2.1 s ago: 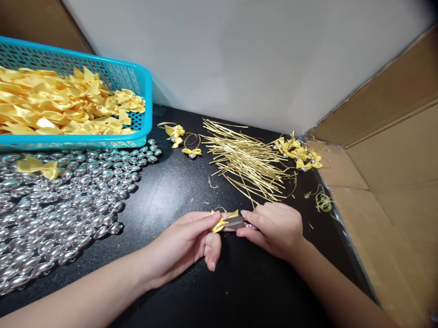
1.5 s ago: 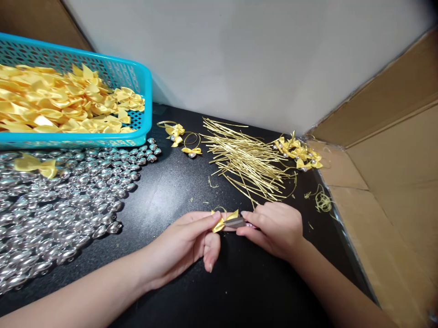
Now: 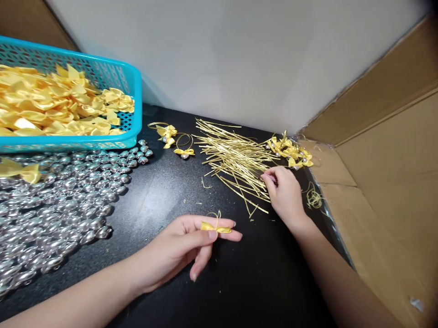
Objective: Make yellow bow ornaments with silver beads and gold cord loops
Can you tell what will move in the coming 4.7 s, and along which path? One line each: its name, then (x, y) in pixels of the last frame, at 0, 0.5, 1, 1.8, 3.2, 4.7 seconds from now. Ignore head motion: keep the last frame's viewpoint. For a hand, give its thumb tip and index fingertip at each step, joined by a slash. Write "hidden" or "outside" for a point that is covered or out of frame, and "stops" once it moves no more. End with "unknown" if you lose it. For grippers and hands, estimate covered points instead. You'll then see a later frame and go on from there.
yellow satin bow: (216, 229) (226, 242) (226, 238) (228, 233) (323, 248) hidden
silver bead: hidden hidden hidden hidden (103, 232) (260, 228)
gold cord: (218, 217) (222, 220) (227, 223) (253, 214) (377, 234) hidden
left hand: (223, 229)/(235, 231) (218, 237)/(243, 229) (230, 244)/(244, 238) (231, 248)/(241, 228) (93, 238)/(108, 232) (256, 239)/(282, 228)
right hand: (263, 175)/(264, 178) (241, 192)/(240, 208) (223, 213)/(223, 220) (281, 179)/(278, 186) outside/(407, 199) (291, 277)/(318, 304)

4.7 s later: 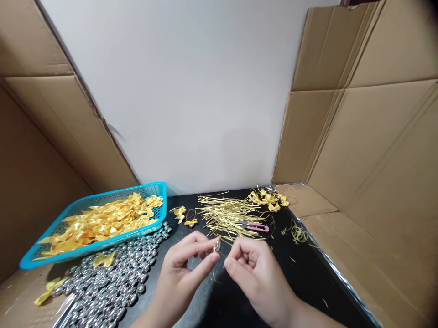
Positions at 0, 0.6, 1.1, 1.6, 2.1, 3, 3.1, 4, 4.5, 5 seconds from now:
yellow satin bow: hidden (259, 312) (256, 304) (251, 294) (247, 294) (240, 294) (236, 286) (216, 267) (235, 271) (223, 262)
silver bead: (216, 246) (221, 252) (226, 256) (227, 255) (224, 252) (219, 253) (221, 256) (211, 242) (215, 247) (220, 252)
gold cord: hidden hidden (233, 260) (234, 259) (229, 257) (224, 261) (223, 258) (215, 236) (226, 241) (205, 232)
left hand: (218, 254)/(223, 243) (221, 259)/(231, 251) (224, 262)/(235, 256) (223, 262)/(232, 261) (222, 261)/(230, 259) (221, 262)/(218, 251) (223, 265)/(222, 255) (205, 235)/(207, 241) (221, 236)/(222, 242) (185, 208)/(184, 215)
right hand: (226, 262)/(241, 274) (231, 266)/(245, 276) (236, 263)/(251, 278) (236, 262)/(252, 274) (231, 263)/(250, 277) (227, 263)/(240, 284) (225, 263)/(236, 284) (226, 241)/(221, 241) (218, 250)/(220, 239) (214, 259)/(215, 251)

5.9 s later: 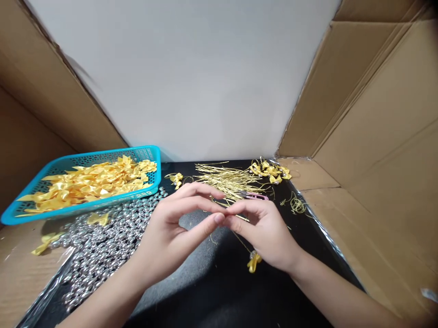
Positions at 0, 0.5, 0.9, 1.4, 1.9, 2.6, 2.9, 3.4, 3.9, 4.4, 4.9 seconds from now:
yellow satin bow: (254, 262) (256, 241) (250, 246) (235, 254) (234, 250) (226, 266) (221, 272) (218, 267) (223, 255) (225, 259) (218, 253)
silver bead: (253, 255) (254, 241) hidden hidden hidden hidden hidden hidden (223, 261) (224, 267) (220, 260)
gold cord: (240, 240) (247, 225) (248, 219) (241, 221) (238, 219) (234, 234) (233, 241) (230, 236) (239, 239) (231, 233) (231, 234)
left hand: (220, 215)/(227, 218) (234, 253)/(239, 226) (253, 257)/(256, 237) (240, 271)/(240, 228) (235, 254)/(240, 251) (228, 272)/(229, 274) (223, 278)/(227, 278) (224, 274)/(233, 272) (224, 255)/(232, 261) (228, 257)/(219, 269) (227, 252)/(221, 263)
right hand: (220, 223)/(217, 222) (235, 203)/(237, 205) (244, 187)/(245, 191) (244, 184)/(247, 187) (241, 186)/(244, 189) (239, 198)/(242, 202) (240, 206)/(243, 210) (238, 201)/(243, 205) (254, 205)/(257, 211) (236, 199)/(239, 202) (222, 217)/(226, 224)

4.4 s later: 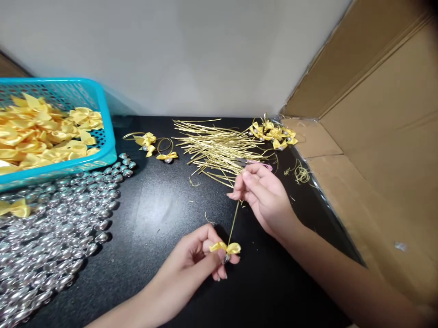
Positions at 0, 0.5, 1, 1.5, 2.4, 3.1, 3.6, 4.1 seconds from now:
yellow satin bow: (226, 248) (216, 241) (213, 236) (212, 232) (214, 235) (220, 241) (215, 238) (215, 238)
silver bead: (227, 257) (221, 251) (215, 244) (214, 240) (216, 241) stops
gold cord: (234, 220) (234, 220) (234, 220) (221, 241) hidden hidden hidden hidden
left hand: (231, 246)/(220, 258) (230, 242)/(222, 252) (218, 240)/(213, 248) (216, 235)/(210, 243) (215, 239)/(209, 250) (213, 251)/(219, 259) (212, 246)/(213, 257) (212, 247)/(213, 259)
right hand: (242, 174)/(245, 178) (233, 215)/(238, 224) (238, 185)/(244, 190) (226, 247)/(227, 261) (225, 247)/(229, 260) (229, 250)/(232, 264) stops

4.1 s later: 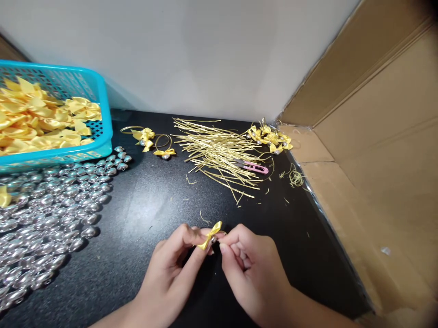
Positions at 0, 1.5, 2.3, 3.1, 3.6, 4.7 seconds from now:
yellow satin bow: (210, 236) (213, 236) (217, 242) (208, 232) (215, 237) (218, 245)
silver bead: (214, 240) hidden hidden (207, 246) (212, 255) (214, 265)
left hand: (207, 245)/(207, 256) (209, 246)/(215, 232) (215, 246)/(227, 245) (208, 233)/(213, 239) (215, 237)/(221, 242) (219, 247)/(222, 260)
right hand: (226, 249)/(224, 262) (223, 245)/(218, 255) (223, 244)/(219, 258) (225, 255)/(221, 247) (223, 264)/(228, 263) (220, 260)/(226, 264)

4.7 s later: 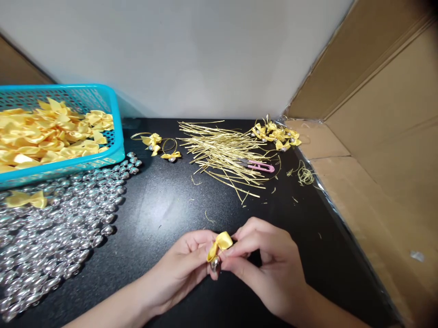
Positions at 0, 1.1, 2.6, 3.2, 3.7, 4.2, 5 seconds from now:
yellow satin bow: (219, 245) (223, 247) (232, 256) (231, 249) (221, 239) (221, 235) (219, 233)
silver bead: (216, 264) (223, 266) (225, 269) hidden hidden hidden (219, 242)
gold cord: hidden hidden (236, 230) (242, 229) (226, 232) (224, 222) (225, 208)
left hand: (220, 247)/(225, 259) (225, 254)/(238, 253) (230, 257)/(242, 272) (228, 255)/(247, 253) (216, 243)/(234, 236) (220, 236)/(232, 232) (222, 235)/(230, 233)
right hand: (221, 260)/(226, 264) (221, 258)/(218, 239) (246, 210)/(246, 212) (249, 210)/(250, 206) (224, 227)/(227, 219) (220, 204)/(224, 202) (230, 162)/(233, 161)

